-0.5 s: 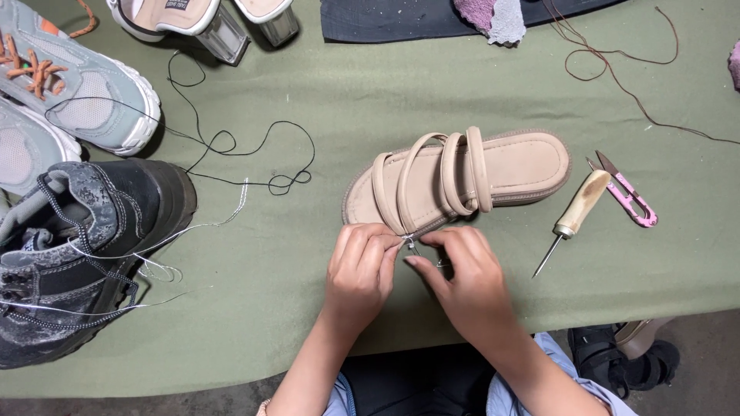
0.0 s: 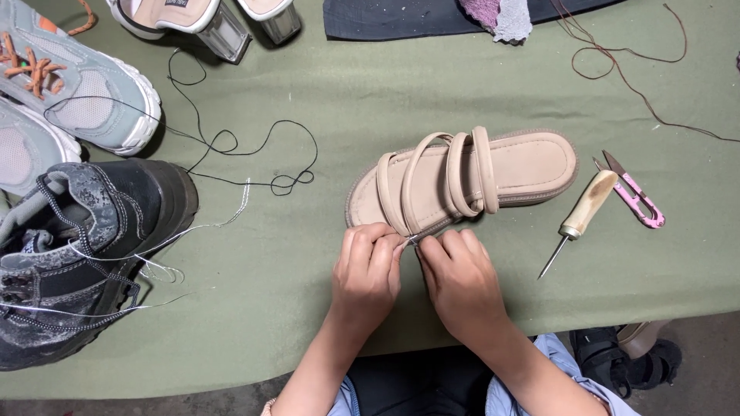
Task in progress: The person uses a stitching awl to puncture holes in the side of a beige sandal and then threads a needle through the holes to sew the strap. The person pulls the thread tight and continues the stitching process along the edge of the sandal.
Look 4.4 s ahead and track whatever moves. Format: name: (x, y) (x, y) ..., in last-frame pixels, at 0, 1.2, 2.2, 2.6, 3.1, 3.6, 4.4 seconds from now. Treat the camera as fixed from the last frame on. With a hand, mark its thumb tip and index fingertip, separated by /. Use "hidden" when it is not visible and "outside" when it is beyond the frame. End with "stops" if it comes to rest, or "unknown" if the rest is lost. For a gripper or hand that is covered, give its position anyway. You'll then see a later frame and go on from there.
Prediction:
right hand: (426, 252)/(432, 265) (414, 260)/(424, 266) (419, 248)/(427, 259) (420, 251)/(431, 270) (421, 255)/(431, 265) (424, 263)/(430, 270) (415, 267)/(420, 271)

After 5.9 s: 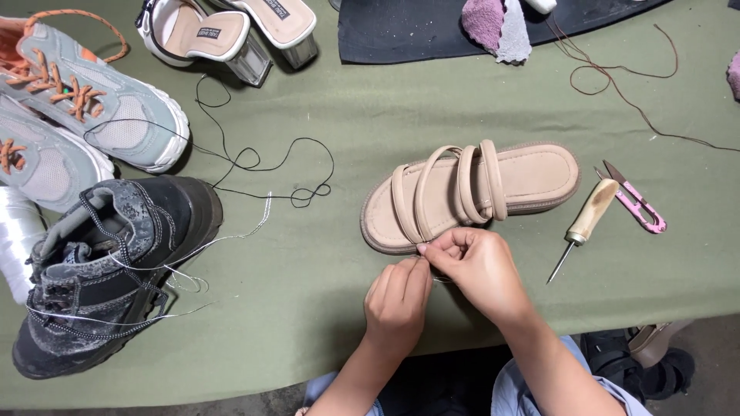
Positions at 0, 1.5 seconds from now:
left hand: (424, 263)/(425, 265) (406, 266)/(414, 252)

